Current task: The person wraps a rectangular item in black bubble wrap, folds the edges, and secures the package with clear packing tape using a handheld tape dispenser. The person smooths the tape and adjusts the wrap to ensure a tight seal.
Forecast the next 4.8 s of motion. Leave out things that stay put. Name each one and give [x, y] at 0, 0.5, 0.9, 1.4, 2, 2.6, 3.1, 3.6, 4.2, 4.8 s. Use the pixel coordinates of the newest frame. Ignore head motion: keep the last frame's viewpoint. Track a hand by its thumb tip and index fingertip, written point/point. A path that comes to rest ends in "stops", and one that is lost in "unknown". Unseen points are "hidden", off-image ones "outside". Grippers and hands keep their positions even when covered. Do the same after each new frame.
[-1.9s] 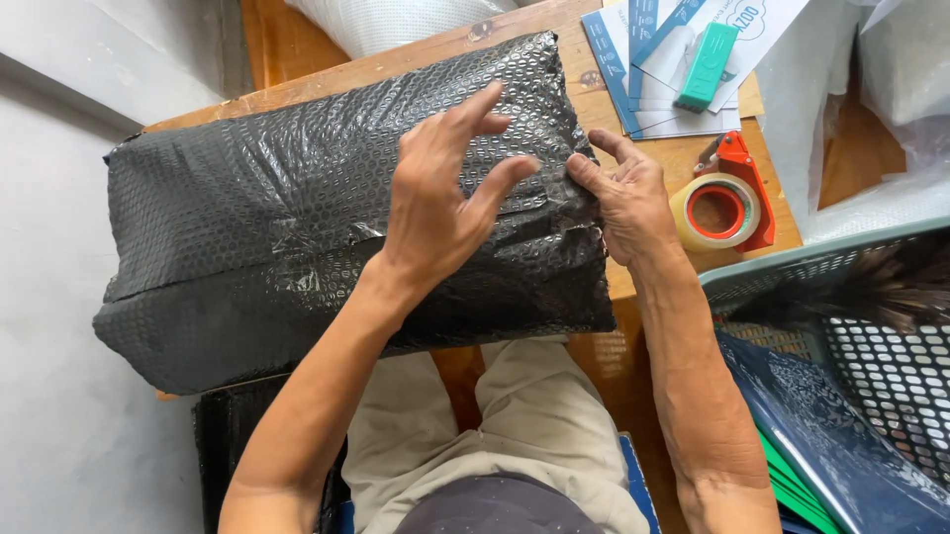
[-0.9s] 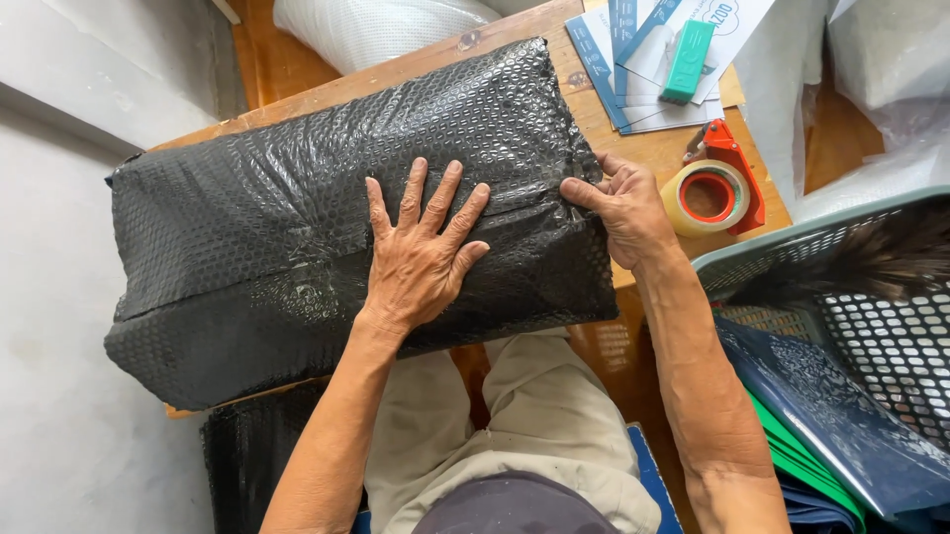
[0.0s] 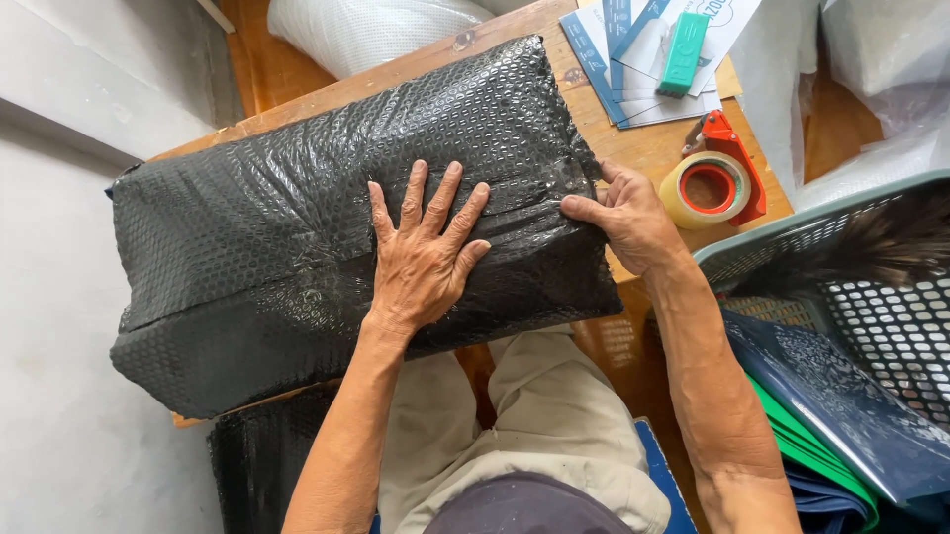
right hand: [557, 195]/[565, 165] [582, 172]/[577, 165] [548, 188]/[566, 160] [569, 174]/[570, 167] [575, 151]/[571, 151] [548, 228]/[565, 178] [532, 202]/[550, 167] [588, 212]/[583, 177] [582, 172]/[575, 164] [551, 153]/[567, 137]

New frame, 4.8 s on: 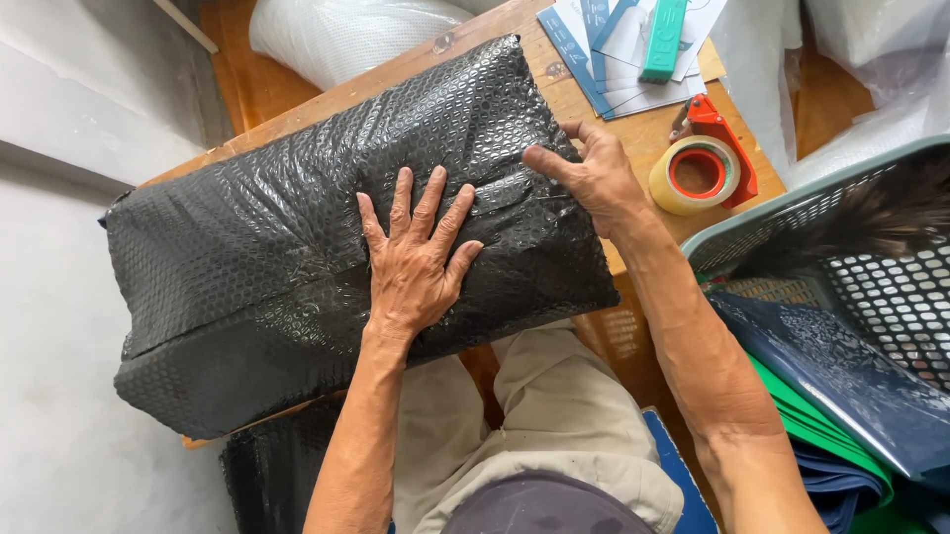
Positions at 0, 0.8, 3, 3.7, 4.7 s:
black bubble-wrapped package: [359, 237] [362, 244] [402, 219] [403, 223] [381, 251]
red tape dispenser with clear tape roll: [705, 163] [705, 163] [726, 242] [461, 396] [454, 406]
left hand: [482, 241]/[474, 189] [483, 242]/[473, 189] [208, 331]/[200, 331] [129, 325]/[168, 303] [324, 426]/[386, 383]
right hand: [534, 148]/[550, 131] [523, 186]/[542, 149] [716, 238]/[766, 263] [490, 402]/[464, 347] [495, 406]/[443, 377]

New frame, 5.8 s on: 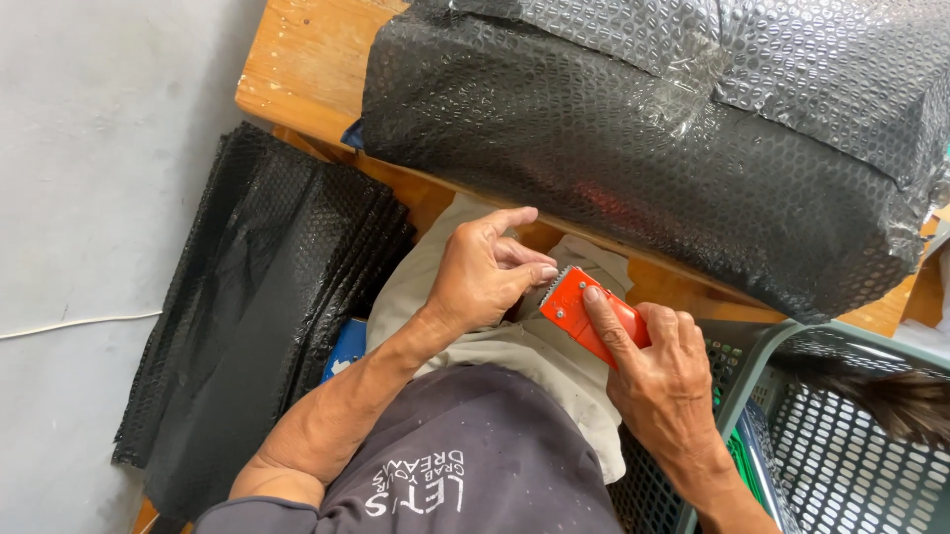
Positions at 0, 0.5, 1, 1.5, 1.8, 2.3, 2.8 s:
red tape dispenser with clear tape roll: [597, 317] [602, 322] [596, 319] [591, 314] [592, 306] [575, 299] [560, 272]
left hand: [555, 268]/[538, 217] [523, 250]/[507, 194] [522, 241]/[511, 183] [518, 242]/[510, 180] [517, 228]/[511, 167] [538, 255]/[546, 191] [585, 274]/[611, 246]
right hand: [644, 334]/[593, 295] [653, 341]/[599, 296] [645, 340]/[595, 293] [638, 339]/[590, 288] [639, 328]/[589, 277] [608, 319]/[569, 269] [571, 280]/[614, 246]

